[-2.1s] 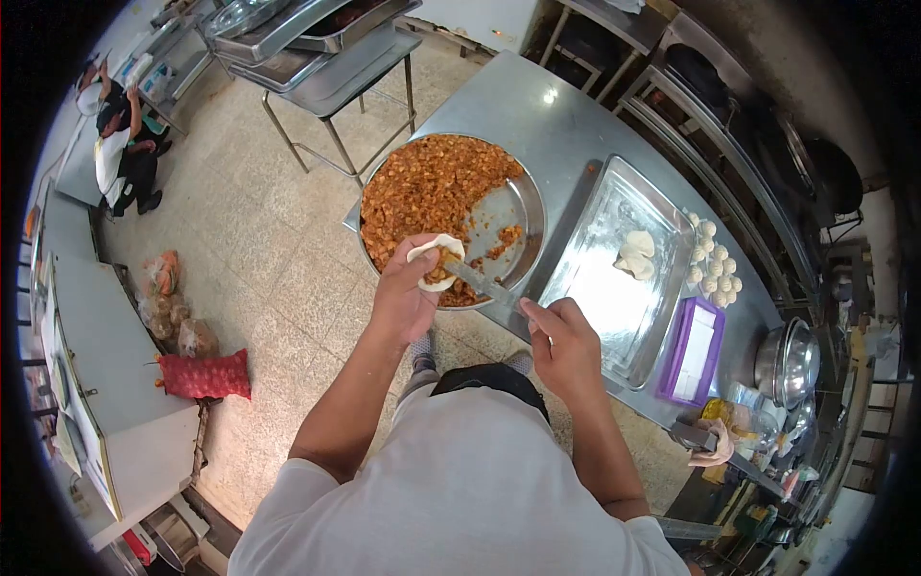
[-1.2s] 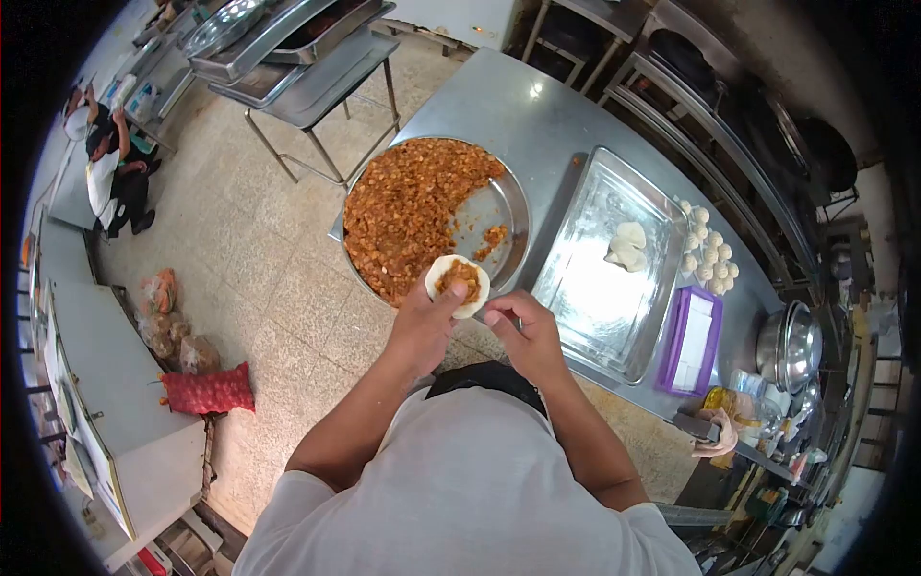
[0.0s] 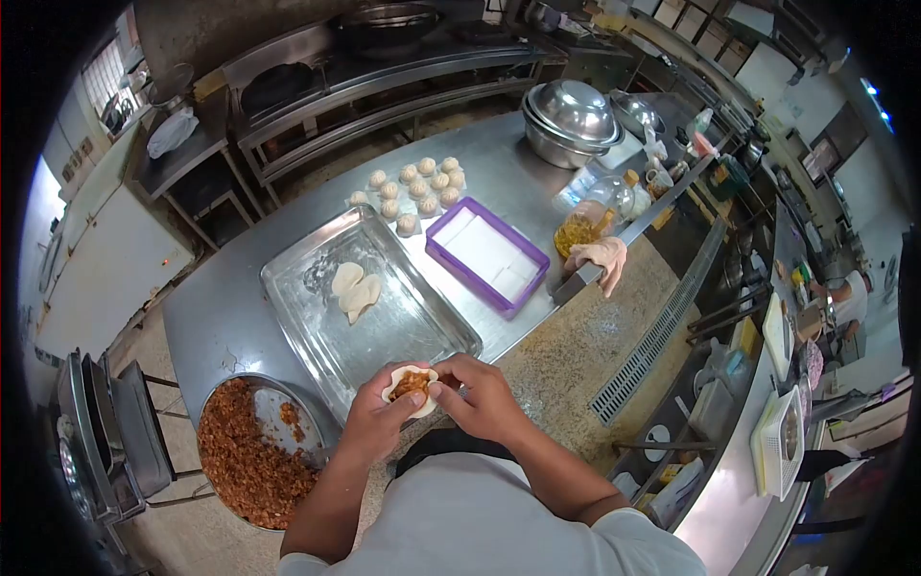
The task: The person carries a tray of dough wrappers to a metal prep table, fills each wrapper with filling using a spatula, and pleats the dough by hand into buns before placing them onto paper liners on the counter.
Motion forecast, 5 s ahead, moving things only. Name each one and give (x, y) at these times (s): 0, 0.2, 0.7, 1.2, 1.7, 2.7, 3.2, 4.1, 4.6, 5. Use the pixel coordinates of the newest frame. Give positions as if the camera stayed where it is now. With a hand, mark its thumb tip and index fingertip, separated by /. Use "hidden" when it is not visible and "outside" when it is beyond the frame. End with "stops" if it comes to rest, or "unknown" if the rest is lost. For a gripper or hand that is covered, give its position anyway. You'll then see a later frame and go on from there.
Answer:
dough wrapper / pleated bun: (412, 390) (403, 391) (352, 424) (313, 447) (321, 450) (325, 459) (309, 480) (314, 468) (333, 469) (334, 477)
left hand: (419, 389)/(420, 362) (410, 392)/(411, 360) (360, 429)/(340, 375) (311, 443)/(311, 424) (321, 454)/(322, 428) (286, 444)/(326, 442) (275, 458)/(298, 453) (287, 445)/(306, 445) (294, 444)/(335, 450) (291, 448)/(338, 452)
right hand: (440, 379)/(443, 380) (426, 383)/(428, 379) (360, 405)/(362, 402) (317, 430)/(320, 428) (323, 436)/(322, 432) (331, 449)/(325, 444) (306, 471)/(296, 464) (307, 461)/(303, 454) (338, 459)/(336, 452) (339, 475)/(331, 470)

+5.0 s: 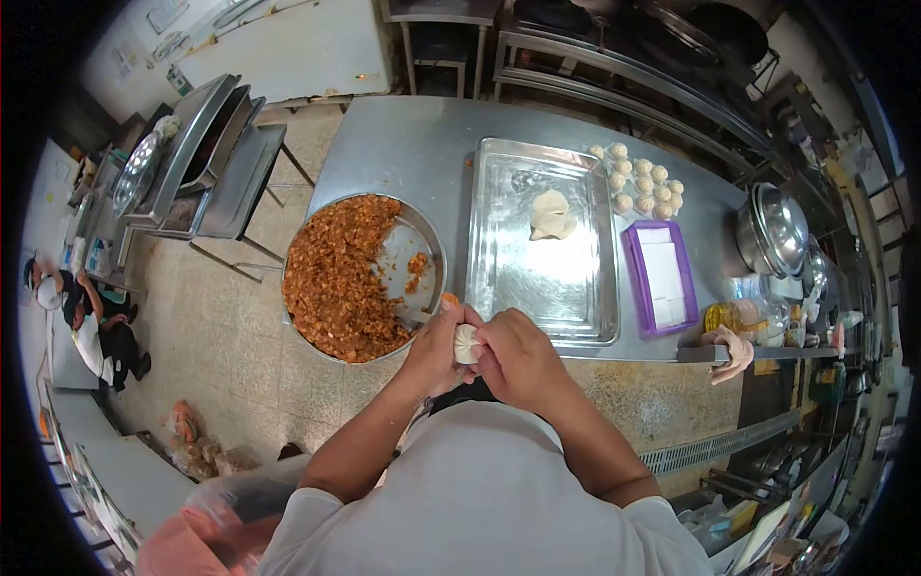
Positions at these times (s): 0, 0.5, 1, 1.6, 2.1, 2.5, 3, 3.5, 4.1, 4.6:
dough wrapper / pleated bun: (466, 344) (467, 337) (550, 327) (695, 342) (699, 332) (697, 326) (679, 290) (605, 202) (579, 180) (579, 180)
white square paper liner: hidden hidden hidden hidden hidden (661, 309) (669, 279) (603, 201) (578, 183) (578, 183)
left hand: (444, 290)/(479, 327) (447, 287)/(481, 318) (534, 273)/(564, 289) (676, 308)/(670, 294) (672, 299)/(662, 287) (664, 305)/(658, 289) (666, 283)/(664, 268) (562, 267)/(556, 254) (495, 272)/(505, 266) (393, 264)/(453, 259)
right hand: (479, 345)/(483, 336) (482, 337)/(487, 328) (549, 334)/(564, 298) (709, 336)/(701, 325) (711, 324)/(704, 317) (705, 319)/(702, 310) (683, 291)/(689, 274) (604, 204)/(608, 187) (550, 204)/(563, 203) (556, 200)/(559, 192)

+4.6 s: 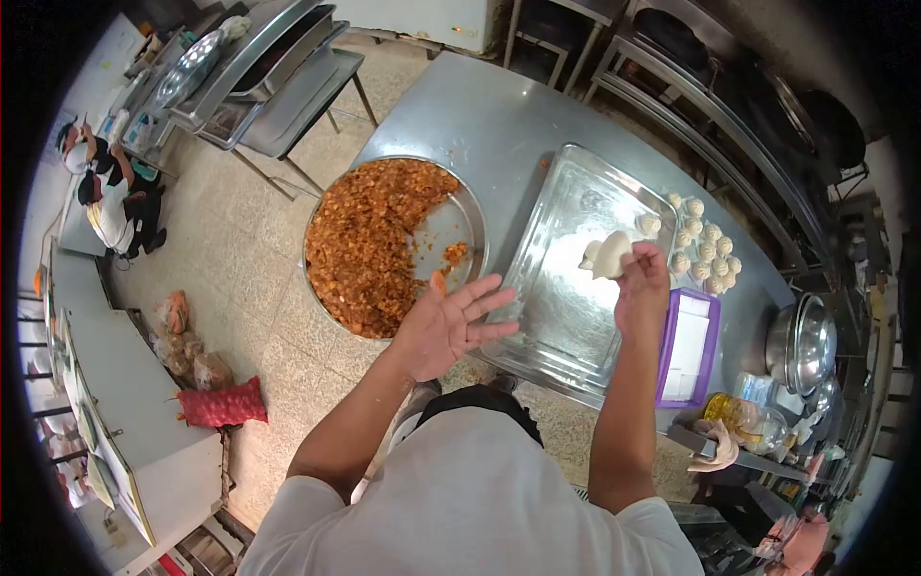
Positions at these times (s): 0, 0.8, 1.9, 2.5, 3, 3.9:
flat metal spatula: hidden hidden (461, 326) (448, 323) (428, 330) (411, 317)
dough wrapper / pleated bun: (612, 255) (514, 335) (405, 352) (305, 336) (289, 324) (346, 299)
left hand: (432, 265)/(498, 276) (381, 304)/(453, 285) (396, 325)/(427, 316) (317, 337)/(308, 325) (274, 312)/(284, 295) (335, 292)/(342, 273)
right hand: (625, 250)/(631, 243) (530, 330)/(525, 315) (478, 350)/(482, 330) (474, 325)/(470, 321) (441, 342)/(441, 332) (456, 355)/(440, 336)

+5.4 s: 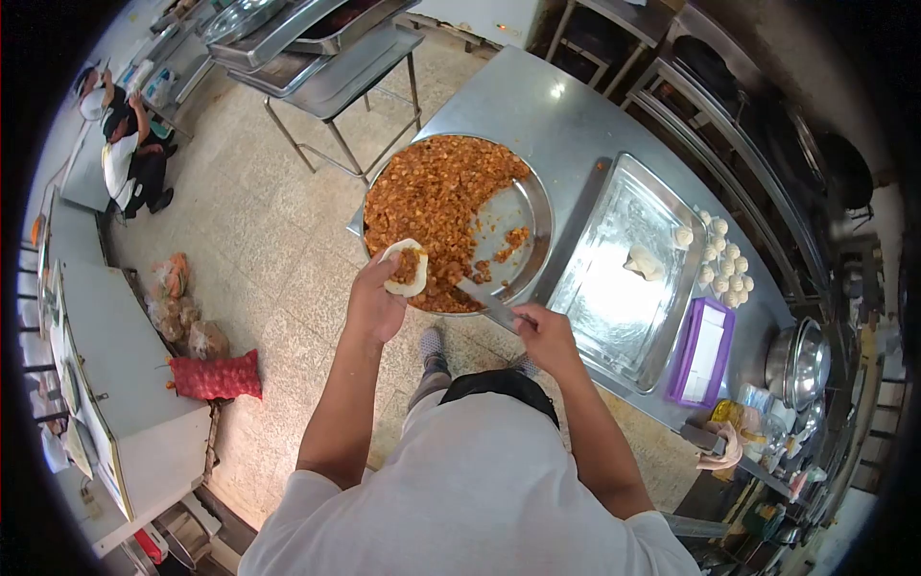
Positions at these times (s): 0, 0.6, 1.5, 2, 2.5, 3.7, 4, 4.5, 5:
dough wrapper / pleated bun: (404, 268) (432, 262) (493, 299) (509, 332) (509, 340) (511, 319) (516, 324) (516, 333) (521, 334)
left hand: (395, 253)/(406, 238) (416, 245)/(435, 229) (502, 309)/(499, 265) (516, 335)/(527, 300) (514, 345)/(528, 292) (512, 314)/(521, 294) (521, 325)/(532, 310) (521, 319)/(533, 318) (506, 281)/(527, 319)
right hand: (520, 319)/(516, 306) (543, 324)/(532, 308) (514, 315)/(515, 310) (536, 327)/(536, 315) (530, 333)/(537, 327) (537, 320)/(541, 319) (540, 323)/(546, 320) stops

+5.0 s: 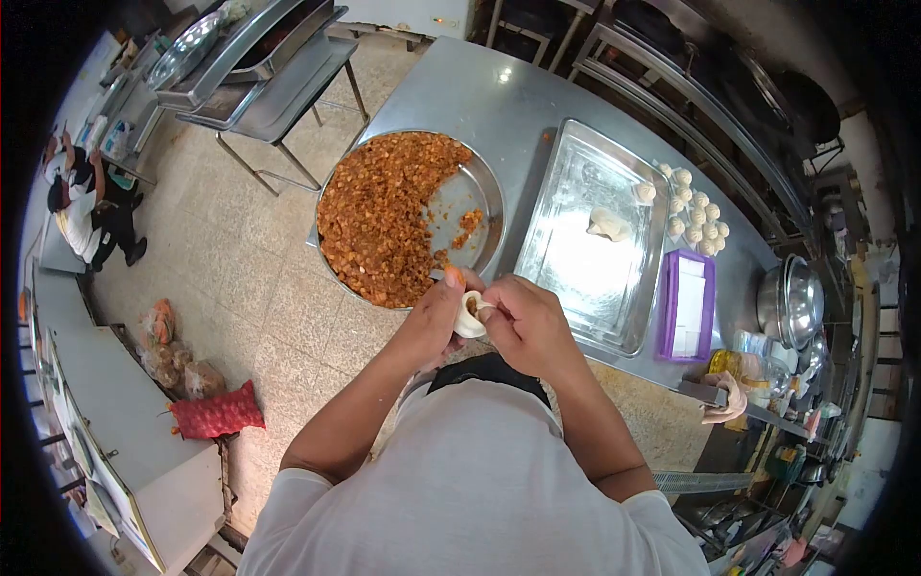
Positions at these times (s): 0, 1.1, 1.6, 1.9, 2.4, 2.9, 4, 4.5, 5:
dough wrapper / pleated bun: (473, 314) (468, 315) (464, 321) (461, 321) (469, 319) (497, 312) (627, 317) (684, 353) (684, 389)
left hand: (449, 263)/(481, 298) (449, 257)/(474, 283) (448, 256)/(473, 311) (437, 255)/(476, 303) (456, 265)/(488, 300) (488, 255)/(520, 288) (645, 264)/(645, 296) (705, 340)/(695, 330) (677, 333)/(677, 317)
right hand: (487, 306)/(489, 298) (489, 310)/(489, 304) (483, 316)/(486, 307) (480, 322)/(485, 312) (484, 328)/(494, 317) (521, 315)/(524, 305) (656, 331)/(677, 311) (711, 348)/(701, 334) (701, 381)/(697, 373)

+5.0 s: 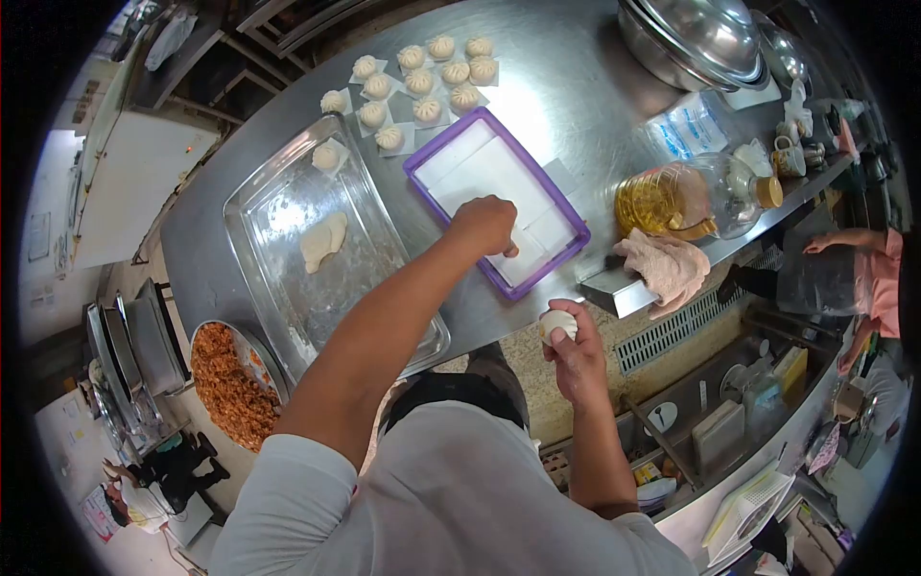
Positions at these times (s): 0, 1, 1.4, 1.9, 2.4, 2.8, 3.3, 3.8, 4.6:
flat metal spatula: (283, 408) (283, 408) (283, 408) (283, 408) (283, 408) (283, 408) (283, 408) (278, 411) (258, 409)
dough wrapper / pleated bun: (558, 325) (383, 251) (334, 183) stops
round dough wrapper: (321, 239) (321, 239) (326, 234) (333, 252) (338, 321) (258, 382) (247, 465) stops
white square paper liner: (517, 255) (362, 256) (325, 192) (337, 189) (337, 189) hidden hidden hidden hidden
left hand: (508, 247)/(496, 224) (326, 277)/(335, 246) (295, 229)/(298, 232) (314, 243)/(324, 248) (296, 329)/(310, 332) (235, 416)/(241, 405) (243, 476)/(226, 466) (228, 483)/(226, 467) (231, 475)/(235, 461)
right hand: (552, 325)/(555, 299) (364, 268)/(350, 236) (313, 197)/(312, 170) (333, 264)/(334, 236) (324, 325)/(324, 316) (244, 391)/(240, 373) (293, 433)/(293, 424) (283, 413)/(278, 405) (260, 409)/(253, 404)

